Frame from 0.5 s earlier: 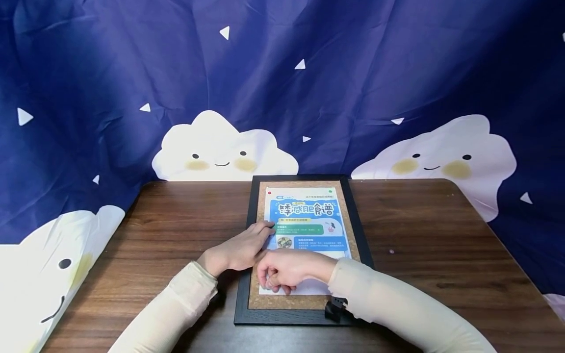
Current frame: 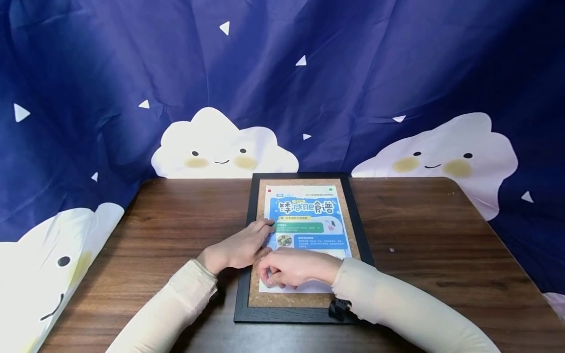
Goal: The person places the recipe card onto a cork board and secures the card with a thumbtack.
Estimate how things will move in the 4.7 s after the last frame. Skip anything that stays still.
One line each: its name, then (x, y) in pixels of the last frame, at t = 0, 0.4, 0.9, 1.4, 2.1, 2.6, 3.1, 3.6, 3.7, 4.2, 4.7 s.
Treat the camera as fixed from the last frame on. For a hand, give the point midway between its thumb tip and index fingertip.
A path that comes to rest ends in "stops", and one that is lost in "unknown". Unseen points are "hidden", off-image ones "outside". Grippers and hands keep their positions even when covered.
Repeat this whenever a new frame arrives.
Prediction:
right hand: (273, 285) (273, 282) (282, 280) (311, 278) (345, 262) (372, 254) (393, 249) (396, 251) (396, 251) (397, 254) (389, 253)

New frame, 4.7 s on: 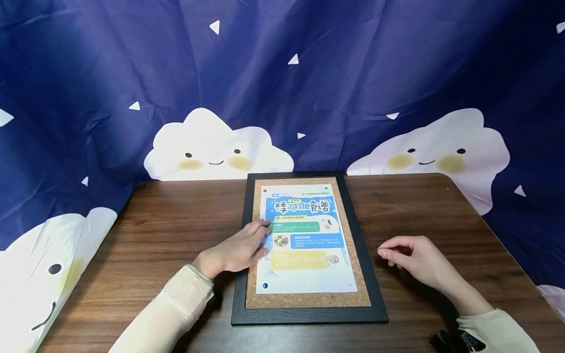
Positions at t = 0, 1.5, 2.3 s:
right hand: (385, 251) (358, 287) (357, 285)

